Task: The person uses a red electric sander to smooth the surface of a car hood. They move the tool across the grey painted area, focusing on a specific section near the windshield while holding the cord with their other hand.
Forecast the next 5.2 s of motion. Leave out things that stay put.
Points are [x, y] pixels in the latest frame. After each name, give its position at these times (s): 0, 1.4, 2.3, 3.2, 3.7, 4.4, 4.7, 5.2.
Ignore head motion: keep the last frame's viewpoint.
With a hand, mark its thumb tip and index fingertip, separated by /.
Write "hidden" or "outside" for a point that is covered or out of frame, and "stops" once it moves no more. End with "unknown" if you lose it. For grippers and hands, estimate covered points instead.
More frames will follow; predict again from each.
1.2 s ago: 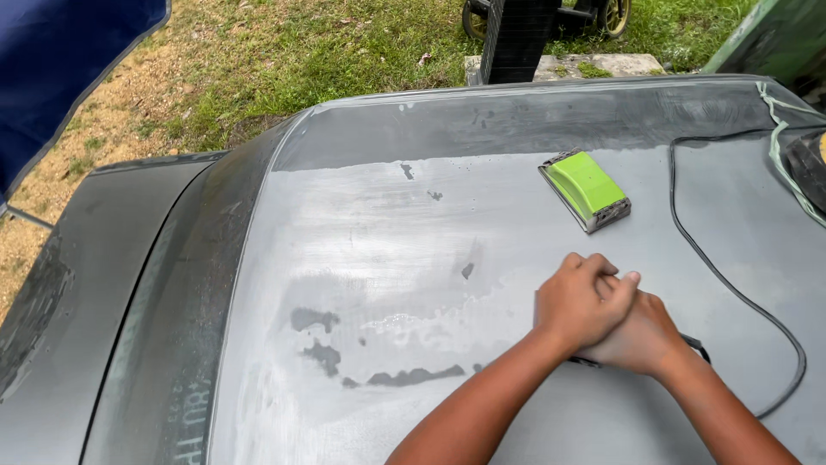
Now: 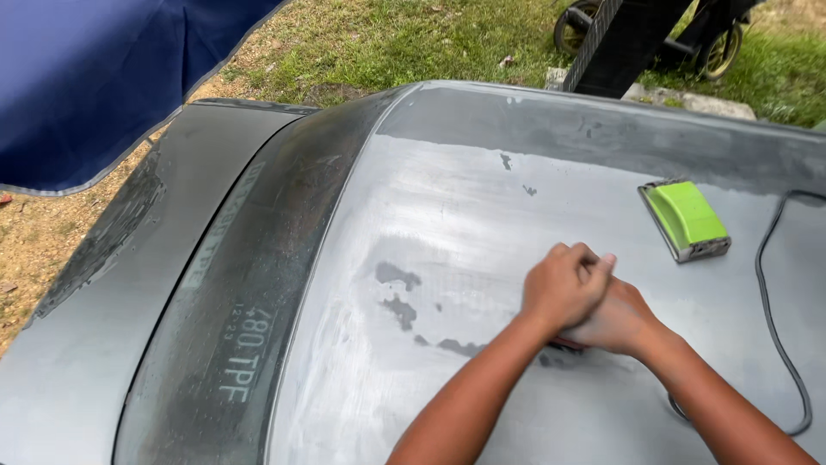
red corded electric sander: [576, 323] [545, 311] [424, 293] [459, 307] [535, 330] [539, 330] [519, 331] [503, 322]
left hand: [608, 266]/[594, 267] [568, 255]/[555, 259] [430, 221]/[441, 232] [457, 237]/[461, 256] [562, 266]/[550, 279] [556, 271]/[552, 278] [537, 267]/[532, 279] [510, 260]/[511, 275]
right hand: [535, 334]/[560, 287] [509, 318]/[519, 277] [386, 292]/[412, 262] [429, 316]/[442, 285] [503, 336]/[520, 300] [510, 333]/[520, 294] [483, 332]/[499, 299] [476, 327]/[481, 297]

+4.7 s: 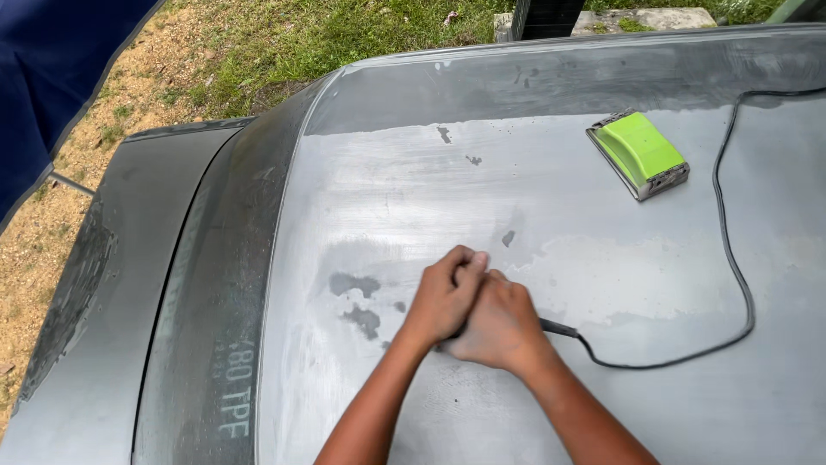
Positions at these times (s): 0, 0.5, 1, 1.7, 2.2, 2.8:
red corded electric sander: [480, 328] [464, 320] [469, 325] [564, 323] [383, 319] [598, 330]
left hand: [485, 256]/[486, 267] [457, 254]/[464, 267] [477, 253]/[476, 264] [586, 258]/[566, 264] [362, 256]/[375, 276] [623, 268]/[600, 274]
right hand: [441, 339]/[455, 296] [435, 333]/[439, 296] [426, 339]/[441, 288] [518, 334]/[534, 286] [364, 337]/[361, 290] [545, 336]/[561, 283]

